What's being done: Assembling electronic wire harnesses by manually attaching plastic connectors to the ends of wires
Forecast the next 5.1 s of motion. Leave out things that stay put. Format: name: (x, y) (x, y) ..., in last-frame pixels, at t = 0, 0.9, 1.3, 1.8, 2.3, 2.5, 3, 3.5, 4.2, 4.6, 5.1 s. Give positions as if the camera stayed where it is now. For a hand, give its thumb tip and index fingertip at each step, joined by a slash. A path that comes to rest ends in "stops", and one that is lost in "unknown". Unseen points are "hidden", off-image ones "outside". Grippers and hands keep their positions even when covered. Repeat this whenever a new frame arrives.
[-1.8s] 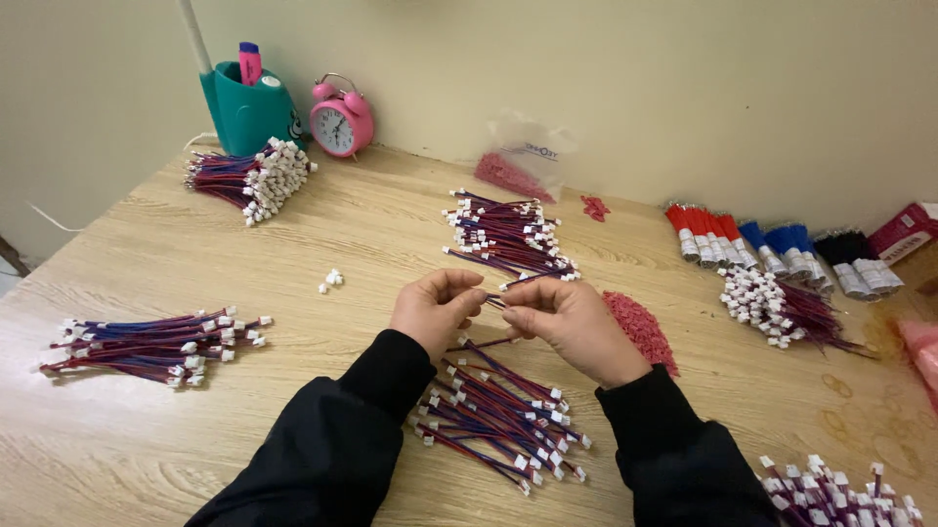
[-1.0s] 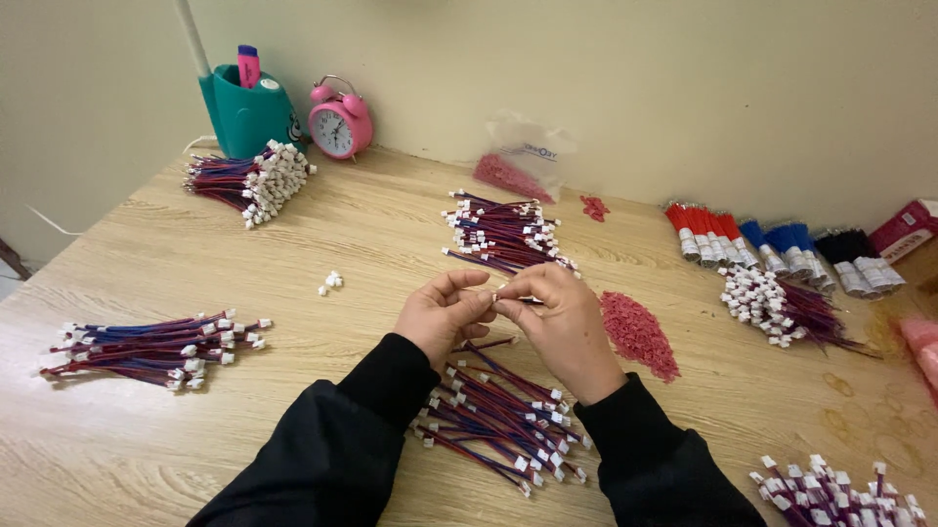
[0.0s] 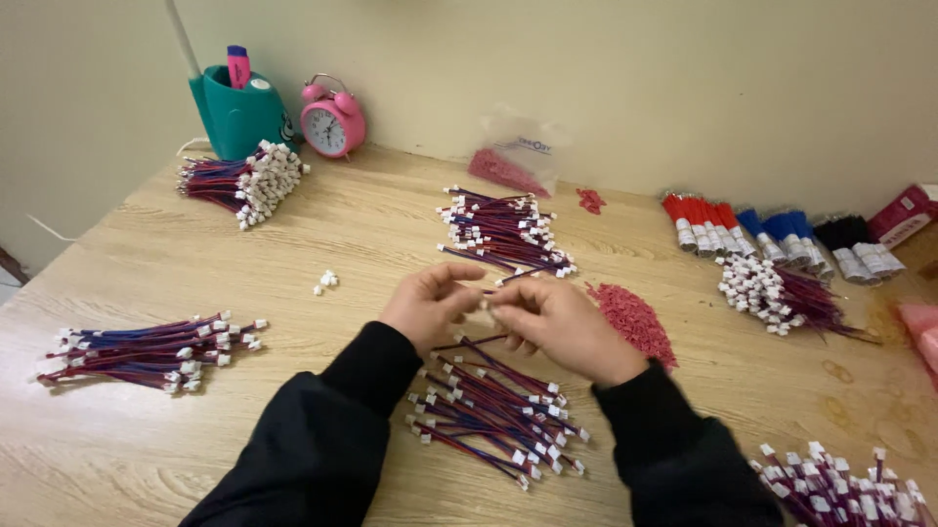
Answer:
left hand: (482, 294)/(481, 275) (440, 291)/(440, 282) (453, 289)/(456, 282) (450, 289)/(453, 282) (451, 293)/(458, 284) (453, 295)/(457, 284) (457, 289)/(462, 280) (469, 290)/(469, 279) (478, 285)/(489, 290) (476, 284)/(485, 292) (476, 287)/(483, 296)
right hand: (496, 317)/(485, 307) (601, 289)/(586, 288) (597, 310)/(587, 286) (587, 288)/(580, 284) (569, 316)/(570, 314) (561, 313)/(568, 315) (531, 295)/(528, 279) (502, 303)/(496, 284) (482, 297)/(472, 288) (478, 294)/(476, 290) (486, 299)/(480, 293)

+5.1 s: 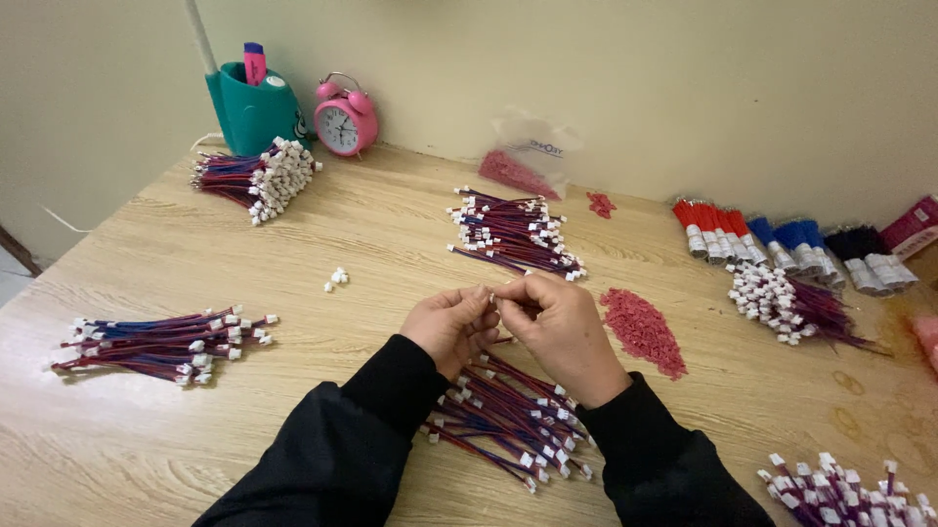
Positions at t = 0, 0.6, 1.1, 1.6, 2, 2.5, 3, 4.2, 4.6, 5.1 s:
red and blue wire with white connectors: hidden (493, 259) (493, 259) (496, 259) (499, 267) (546, 287) (494, 301) stops
left hand: (487, 290)/(493, 299) (491, 284)/(494, 292) (488, 306)/(483, 306) (458, 263)/(459, 246) (472, 272)/(475, 251) (505, 288)/(507, 284) (477, 290)/(479, 279) (483, 298)/(478, 284) (480, 297)/(475, 279) (507, 303)/(508, 289)
right hand: (498, 302)/(493, 295) (524, 300)/(511, 291) (497, 314)/(499, 308) (591, 296)/(585, 289) (579, 298)/(576, 295) (587, 280)/(592, 286) (511, 307)/(509, 295) (493, 301)/(494, 294) (496, 304)/(486, 296) (500, 322)/(493, 308)

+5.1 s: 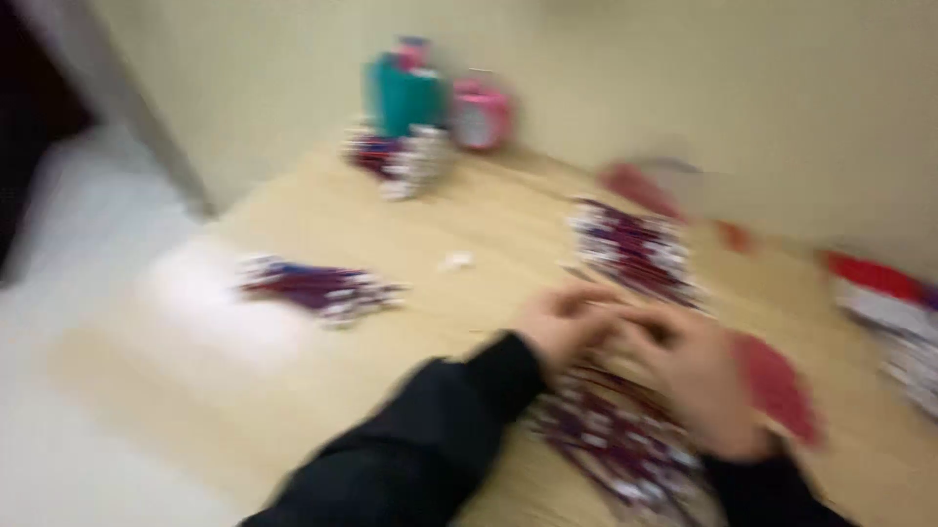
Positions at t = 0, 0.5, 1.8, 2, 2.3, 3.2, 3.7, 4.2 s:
loose pile of wire harnesses: (608, 439) (608, 439) (608, 439) (608, 439) hidden hidden hidden (574, 414)
bundle of red and blue wire harnesses: (315, 288) (315, 288) (315, 288) (315, 288) (306, 290) (283, 290) (311, 284) (311, 284)
left hand: (619, 314)/(619, 300) (586, 294)/(593, 286) (248, 277)/(246, 263) (247, 280)/(247, 269) (245, 279)/(244, 273) (243, 278)/(242, 271) (243, 282)/(242, 256) (212, 310)/(201, 271)

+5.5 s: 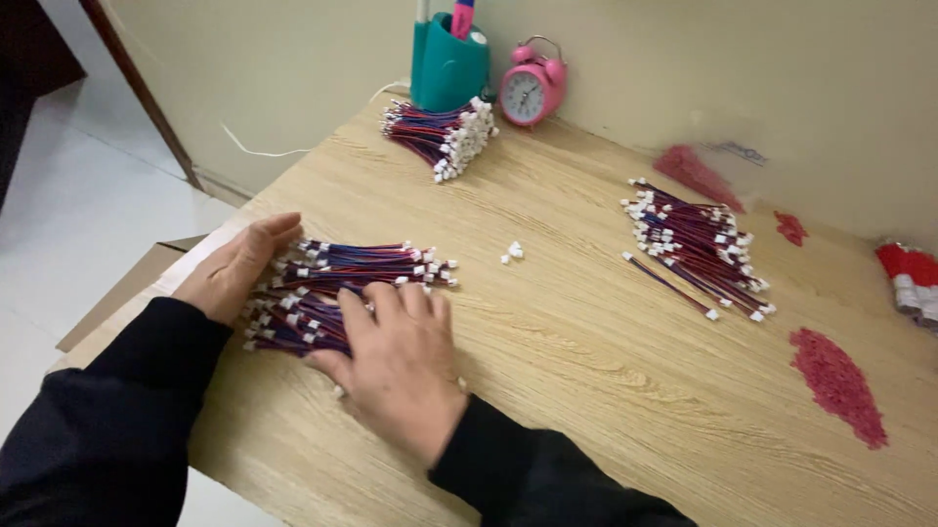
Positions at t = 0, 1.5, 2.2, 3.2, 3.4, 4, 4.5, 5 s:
red and blue wire with white connectors: (670, 285) (670, 285) (670, 285) (662, 290) (663, 311) (675, 299) (671, 311) (700, 304)
loose pile of wire harnesses: (330, 325) (379, 339) stops
left hand: (263, 226)/(300, 218) (607, 199)/(554, 166) (595, 201)/(600, 191) (622, 289)/(621, 280) (624, 296)/(616, 291) (632, 304)/(636, 294) (626, 293)/(628, 285) (637, 292)/(635, 289)
right hand: (316, 357)/(348, 293) (798, 410)/(821, 374) (876, 412)/(881, 386) (846, 416)/(833, 389) (897, 430)/(878, 398) (821, 457)/(818, 448) (822, 435)/(819, 440) (766, 375)/(759, 365)

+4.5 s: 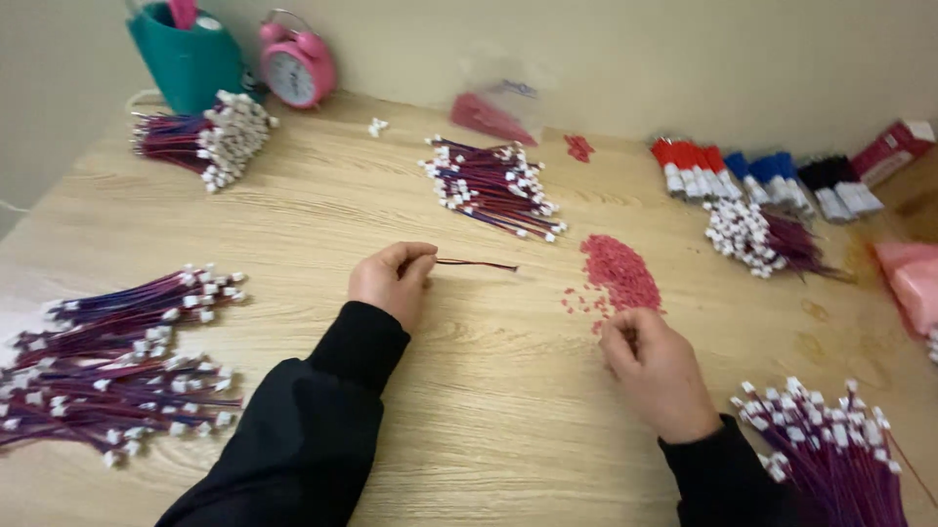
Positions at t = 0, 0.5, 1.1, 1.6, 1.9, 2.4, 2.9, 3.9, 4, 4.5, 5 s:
red and blue wire with white connectors: (472, 263) (491, 250) (471, 272) (478, 285) (480, 287) (480, 292) (486, 294) (461, 395) (445, 417) stops
small bunch of wire harnesses: hidden hidden hidden hidden hidden hidden hidden hidden (526, 211) (532, 242) (510, 261)
left hand: (430, 259)/(432, 251) (435, 255)/(436, 253) (455, 274)/(450, 257) (473, 284)/(465, 265) (476, 286)/(468, 266) (470, 289)/(464, 265) (468, 293)/(463, 259) (454, 251)/(465, 219) (478, 241)/(487, 195) (495, 264)/(486, 236) (433, 287)/(437, 258)
right hand: (604, 334)/(606, 338) (519, 304)/(515, 296) (476, 281)/(477, 271) (477, 285)/(473, 273) (474, 286)/(474, 280) (475, 286)/(470, 280) (484, 291)/(475, 285) (479, 365)/(467, 350) (521, 352)/(512, 334) (614, 346)/(607, 331) (580, 311)/(576, 304)

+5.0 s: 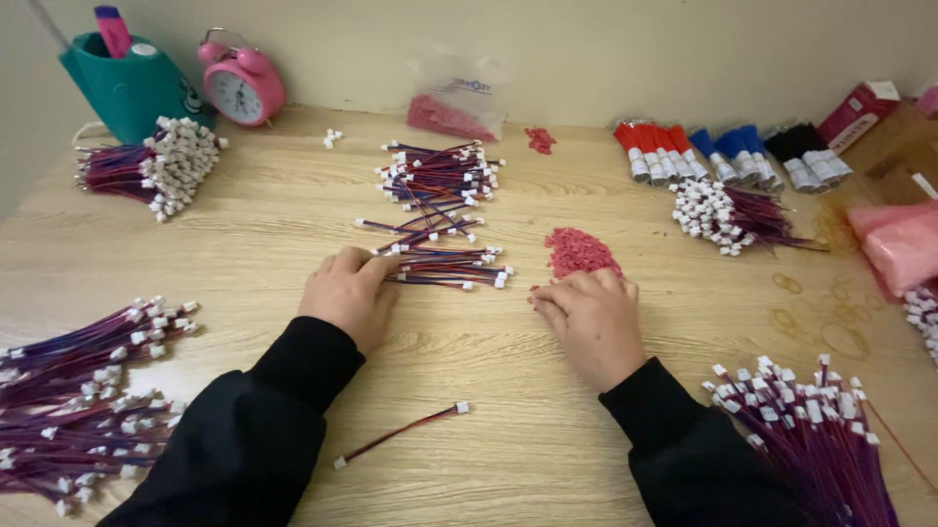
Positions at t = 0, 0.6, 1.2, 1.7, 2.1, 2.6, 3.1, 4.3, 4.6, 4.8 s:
red and blue wire with white connectors: (431, 283) (426, 281) (419, 282) (420, 265) (424, 270) (428, 280) (427, 283) (453, 413) stops
left hand: (394, 295)/(396, 264) (379, 281)/(375, 264) (376, 260)/(380, 254) (399, 267)/(401, 260) (411, 274)/(410, 266) (423, 282)/(415, 271) (421, 283)/(413, 271) (360, 261)/(365, 244) (407, 227)/(424, 217) (432, 228)/(437, 221)
right hand: (541, 306)/(537, 298) (529, 311)/(537, 309) (490, 289)/(479, 285) (439, 286)/(439, 271) (433, 284)/(431, 272) (420, 287)/(414, 276) (421, 291)/(416, 283) (467, 314)/(463, 305) (580, 303)/(575, 296) (614, 301)/(609, 291)

